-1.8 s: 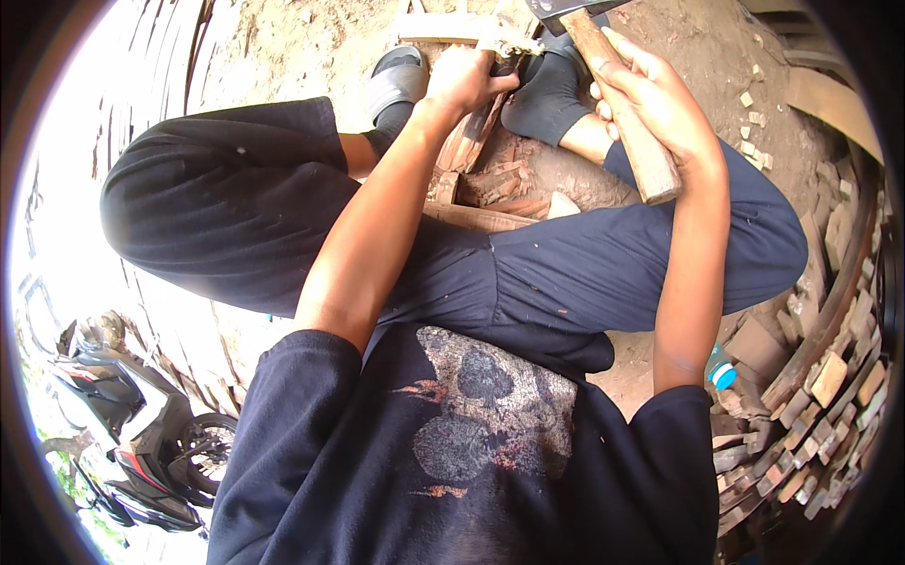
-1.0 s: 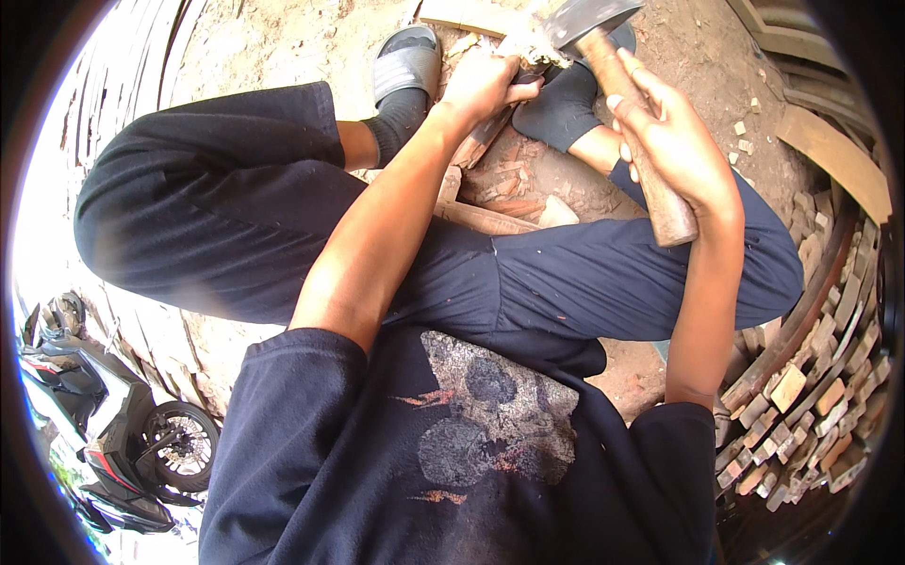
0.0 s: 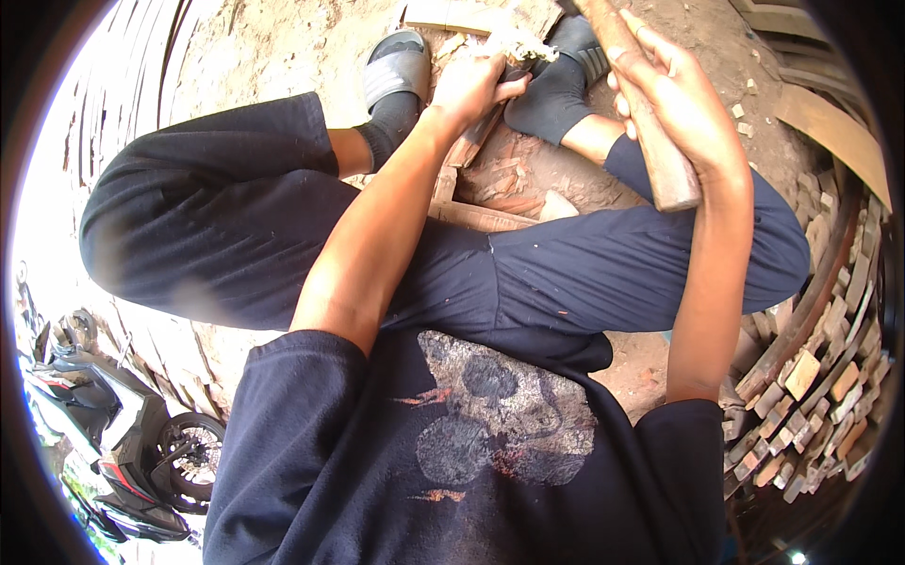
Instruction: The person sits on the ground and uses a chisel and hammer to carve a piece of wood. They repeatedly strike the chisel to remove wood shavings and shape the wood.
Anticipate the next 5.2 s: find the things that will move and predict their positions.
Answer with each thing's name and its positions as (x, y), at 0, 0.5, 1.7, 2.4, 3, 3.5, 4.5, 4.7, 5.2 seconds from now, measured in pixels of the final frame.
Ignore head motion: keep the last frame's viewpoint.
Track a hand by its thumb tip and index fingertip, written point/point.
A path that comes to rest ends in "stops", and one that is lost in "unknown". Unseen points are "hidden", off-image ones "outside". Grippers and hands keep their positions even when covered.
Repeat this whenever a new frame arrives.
wooden-handled hatchet hammer: (633, 82) (615, 77) (606, 98) (612, 130) (613, 138) (626, 132) (604, 137) (613, 135) (604, 130)
chisel with frayed handle end: (511, 65) (506, 63) (507, 79) (519, 97) (519, 92) (513, 87) (509, 86) (506, 82) (507, 97)
left hand: (531, 87)/(493, 75) (527, 87)/(489, 76) (523, 99)/(486, 90) (527, 122)/(497, 102) (527, 118)/(496, 101) (522, 112)/(491, 98) (517, 106)/(487, 94) (517, 104)/(488, 90) (513, 120)/(484, 107)
right hand: (603, 63)/(606, 26) (589, 61)/(596, 24) (590, 79)/(586, 46) (604, 115)/(597, 80) (600, 128)/(605, 90) (613, 124)/(626, 85) (597, 123)/(608, 77) (605, 118)/(608, 79) (595, 119)/(598, 85)

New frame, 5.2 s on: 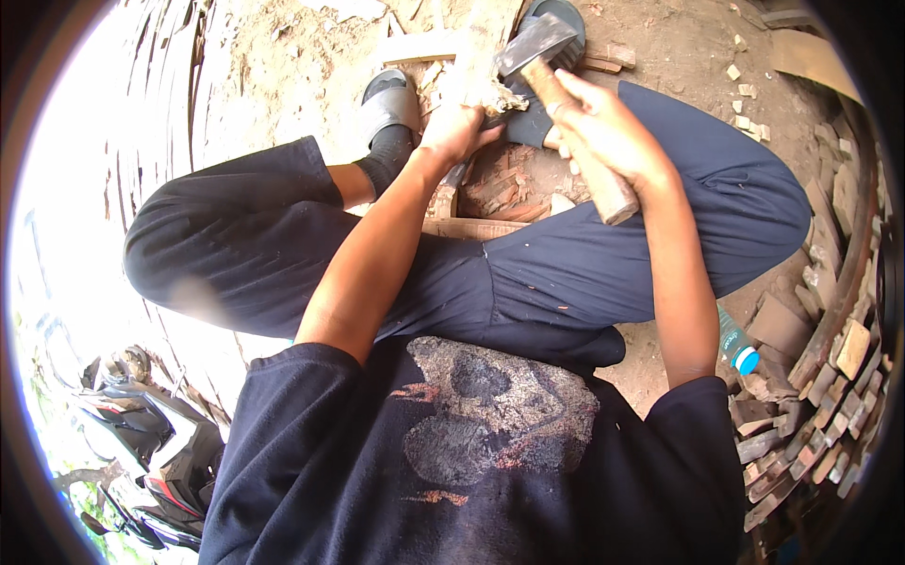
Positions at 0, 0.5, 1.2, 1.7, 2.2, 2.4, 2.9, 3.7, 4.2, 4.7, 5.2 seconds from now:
wooden-handled hatchet hammer: (568, 117) (593, 104) (606, 123) (601, 131) (605, 134) (604, 142) (608, 137) (592, 112) (594, 113) (609, 119) (585, 129)
chisel with frayed handle end: (489, 112) (486, 101) (513, 105) (513, 111) (505, 105) (502, 104) (501, 103) (498, 99) (500, 99) (505, 110) (495, 111)
left hand: (499, 132)/(471, 125) (503, 118)/(471, 117) (520, 130)/(490, 117) (521, 132)/(493, 118) (516, 127)/(487, 116) (516, 126)/(488, 116) (513, 124)/(484, 115) (512, 121)/(483, 111) (511, 122)/(482, 112) (515, 132)/(483, 119) (507, 133)/(476, 121)
right hand: (551, 109)/(556, 76) (578, 87)/(580, 53) (592, 111)/(594, 70) (590, 130)/(593, 88) (593, 132)/(599, 89) (593, 135)/(594, 96) (595, 123)/(595, 88) (578, 96)/(574, 60) (576, 98)/(579, 60) (589, 99)/(593, 59) (569, 124)/(574, 83)

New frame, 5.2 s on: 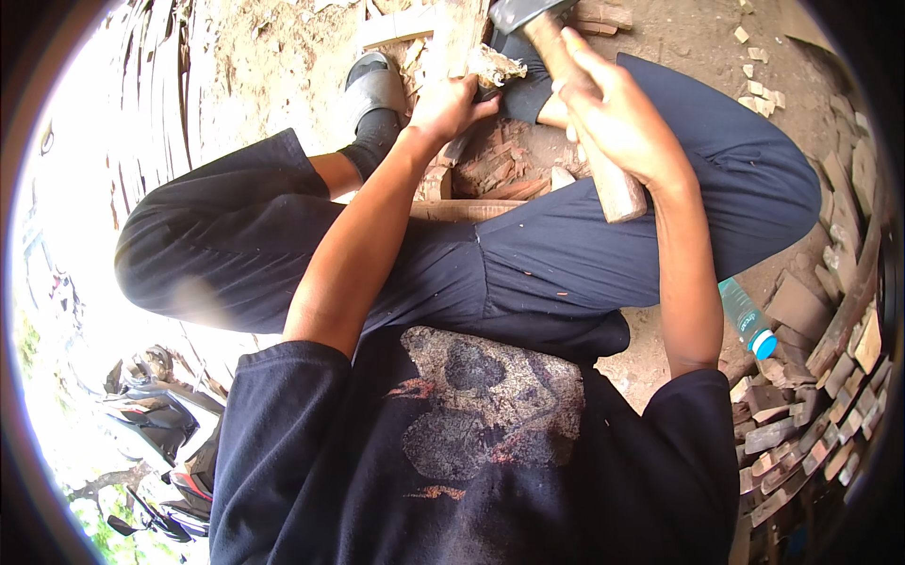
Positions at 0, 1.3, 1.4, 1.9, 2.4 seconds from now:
wooden-handled hatchet hammer: (575, 96) (578, 103) (576, 100) (566, 87) (559, 68)
right hand: (555, 91)/(560, 47) (564, 93)/(565, 51) (558, 92)/(560, 48) (540, 82)/(550, 31) (538, 68)/(545, 19)

